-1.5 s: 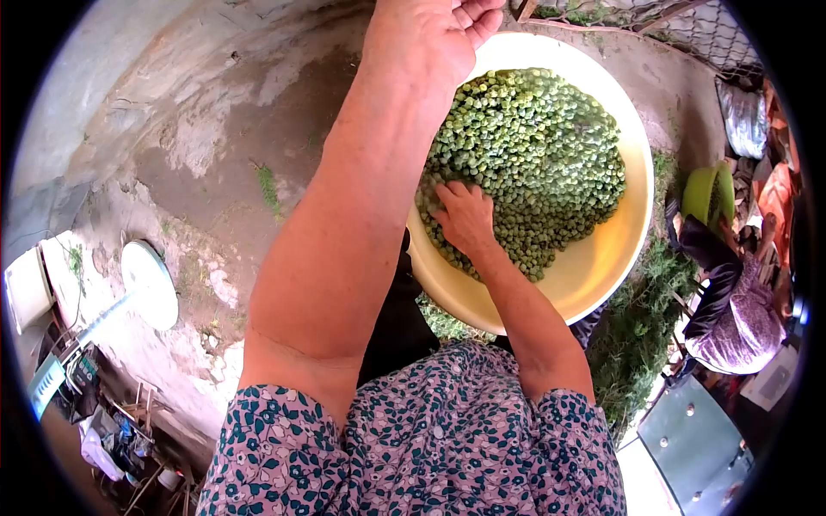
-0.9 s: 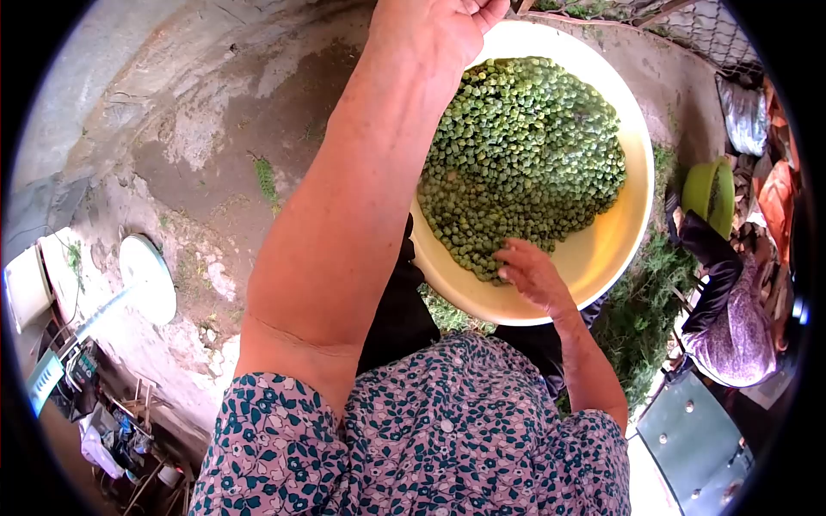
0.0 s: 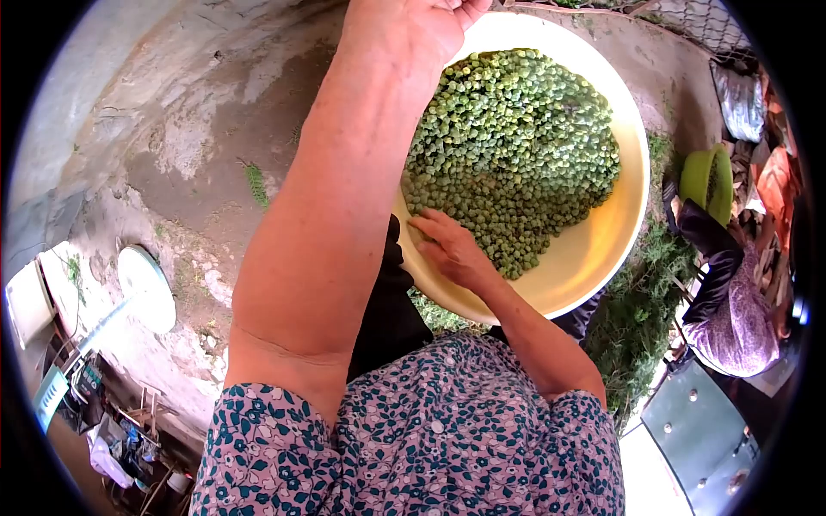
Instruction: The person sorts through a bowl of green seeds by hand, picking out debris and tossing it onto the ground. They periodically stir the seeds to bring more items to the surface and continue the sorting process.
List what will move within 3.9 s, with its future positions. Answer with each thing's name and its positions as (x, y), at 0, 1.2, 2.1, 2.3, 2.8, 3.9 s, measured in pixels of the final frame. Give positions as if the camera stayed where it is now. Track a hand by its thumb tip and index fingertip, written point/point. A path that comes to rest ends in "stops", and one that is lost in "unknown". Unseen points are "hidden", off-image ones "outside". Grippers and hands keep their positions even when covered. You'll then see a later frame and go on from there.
thin brown bit of debris: hidden hidden hidden (510, 180) (505, 201) hidden
right hand: (424, 241)/(419, 212) (427, 241)/(435, 206) (515, 189)/(508, 182) (510, 186)/(510, 179) (516, 199)/(512, 196) (628, 251)/(633, 238)

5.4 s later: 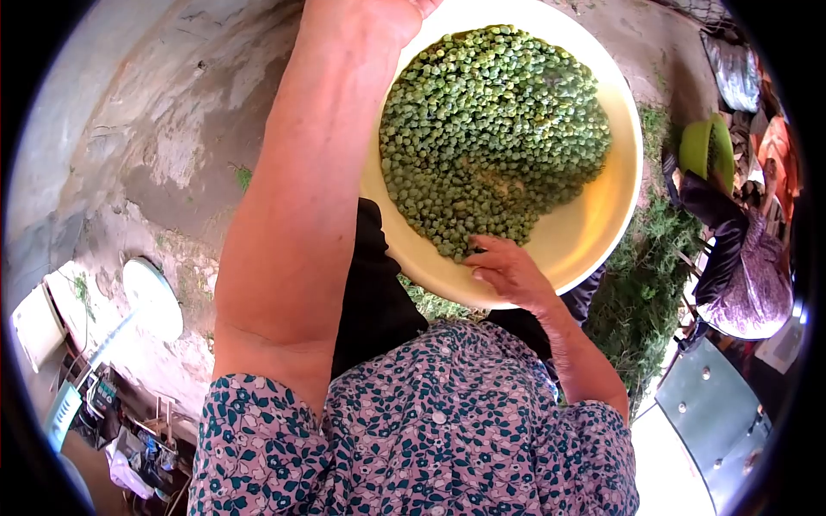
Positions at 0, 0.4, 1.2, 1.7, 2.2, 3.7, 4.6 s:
small dark husk scrap: hidden hidden (425, 145) (409, 144) (408, 151) (596, 183) hidden
left hand: outside outside outside outside outside (523, 137)/(538, 127) (525, 93)/(513, 92)
right hand: (472, 279)/(466, 259) (517, 210)/(515, 200) (432, 152)/(427, 139) (405, 151)/(406, 144) (407, 155)/(401, 142) (602, 181)/(602, 171) (398, 196)/(395, 181)

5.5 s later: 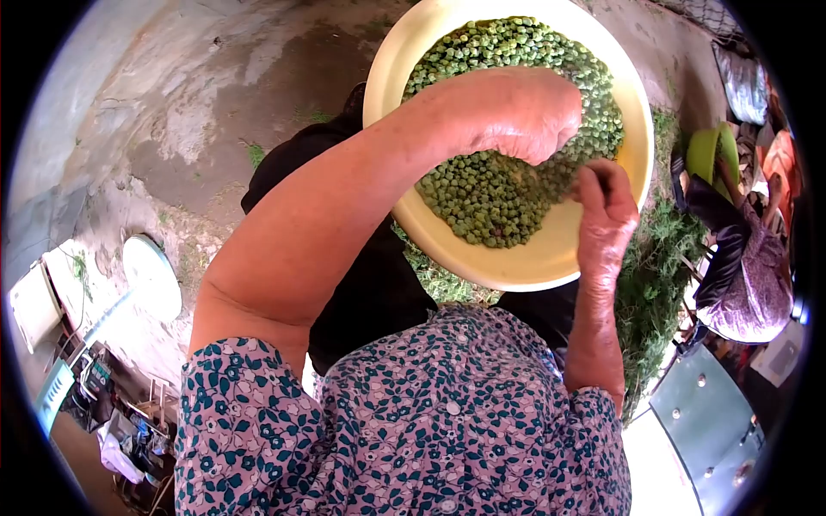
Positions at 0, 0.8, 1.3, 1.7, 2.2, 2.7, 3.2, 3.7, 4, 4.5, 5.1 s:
left hand: (533, 156)/(542, 152) (553, 146)/(554, 136) (541, 137)/(534, 127) (538, 138)/(525, 130) (531, 138)/(520, 127) (530, 137)/(519, 126) (529, 136)/(520, 123) (533, 128)/(529, 112) (543, 105)/(537, 93) (541, 82)/(531, 66) (531, 85)/(513, 70)
right hand: (583, 170)/(585, 165) (471, 211)/(479, 210) (490, 214)/(490, 214) (483, 226)/(482, 217) (475, 222)/(479, 214) (475, 220)/(475, 213) (482, 215)/(480, 211) (631, 245)/(628, 243) (640, 244)/(642, 236) (475, 228)/(476, 218) (472, 225)/(476, 219)

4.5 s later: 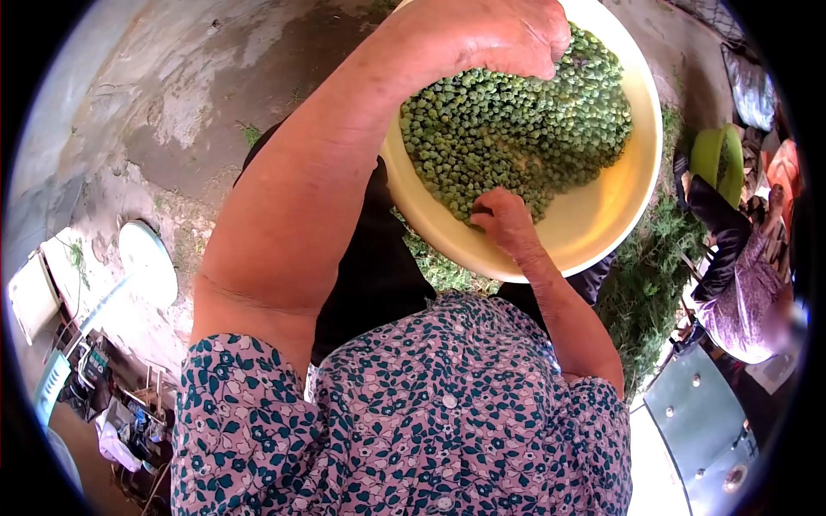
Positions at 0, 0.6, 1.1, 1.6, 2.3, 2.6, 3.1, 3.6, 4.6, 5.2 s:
heap of green seeds: (514, 124) (512, 115) (516, 116) (518, 113) (529, 120) (529, 120) (523, 121) (527, 113) (516, 122) (515, 125)
left hand: (554, 68)/(543, 51) (544, 69)/(525, 53) (539, 36)/(519, 29) (531, 37)/(518, 34) (562, 72)/(545, 58) (573, 68)/(553, 53) (571, 62)/(555, 50) (565, 62)/(547, 47) (549, 43)/(531, 39) (540, 45)/(522, 43)
right hand: (477, 216)/(479, 206) (474, 213)/(478, 207) (455, 134)/(452, 120) (447, 130)/(450, 126) (663, 240)/(665, 231) (580, 194)/(581, 188) (560, 167)/(558, 169) (467, 180)/(473, 155) (476, 184)/(476, 163) (499, 166)/(497, 154)

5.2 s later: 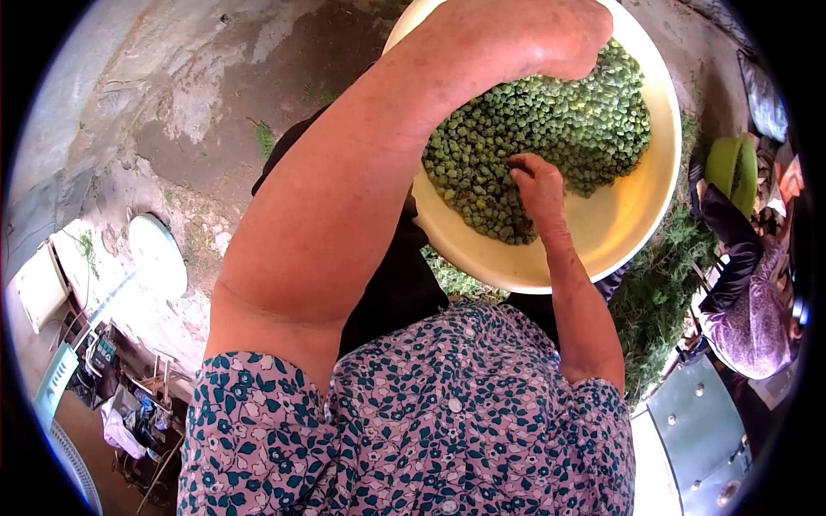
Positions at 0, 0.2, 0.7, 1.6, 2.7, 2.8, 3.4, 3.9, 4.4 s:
left hand: (564, 54)/(545, 50) (576, 68)/(562, 65) (568, 56)/(552, 50) (580, 124)/(581, 123) (585, 110)/(571, 97) (575, 109)/(560, 91) (563, 109)/(562, 88) (569, 109)/(572, 89) (562, 99)/(558, 81)
right hand: (514, 171)/(513, 159) (524, 173)/(522, 161) (501, 191)/(498, 176) (600, 148)/(603, 142) (569, 179)/(567, 172) (557, 181)/(559, 177) (547, 167)/(551, 160) (537, 167)/(544, 158) (562, 169)/(559, 170)

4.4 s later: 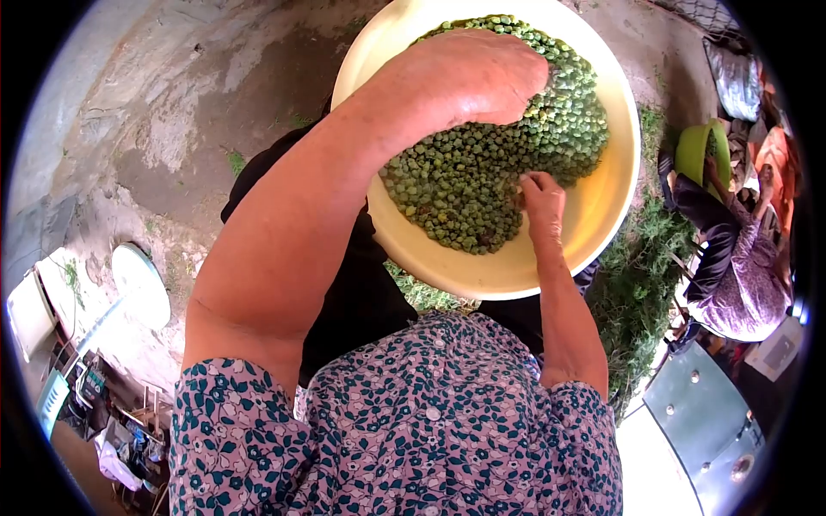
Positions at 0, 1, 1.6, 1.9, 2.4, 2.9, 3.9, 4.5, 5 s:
heap of green seeds: (490, 137) (476, 107) (469, 104) (466, 106) (464, 105) (447, 101) (462, 99) stops
dark pinch of seed debris: (523, 178) (642, 228) (603, 82) (623, 80) (619, 61) (661, 84) (595, 54) (499, 110) hidden
single green seed: hidden hidden hidden hidden hidden hidden (457, 115) (499, 129) (499, 109)
left hand: (507, 109)/(503, 92) (454, 240)/(446, 225) (441, 148)/(447, 131) (447, 148)/(457, 130) (415, 182)/(417, 171) (449, 145)/(438, 136) (455, 117)/(453, 114) (491, 113)/(493, 117) (474, 120)/(475, 121)
right hand: (522, 177)/(521, 179) (643, 235)/(646, 222) (612, 94)/(607, 78) (629, 91)/(623, 77) (631, 62)/(624, 55) (679, 85)/(673, 77) (603, 66)/(594, 54) (508, 116)/(497, 95) (504, 119)/(491, 105)

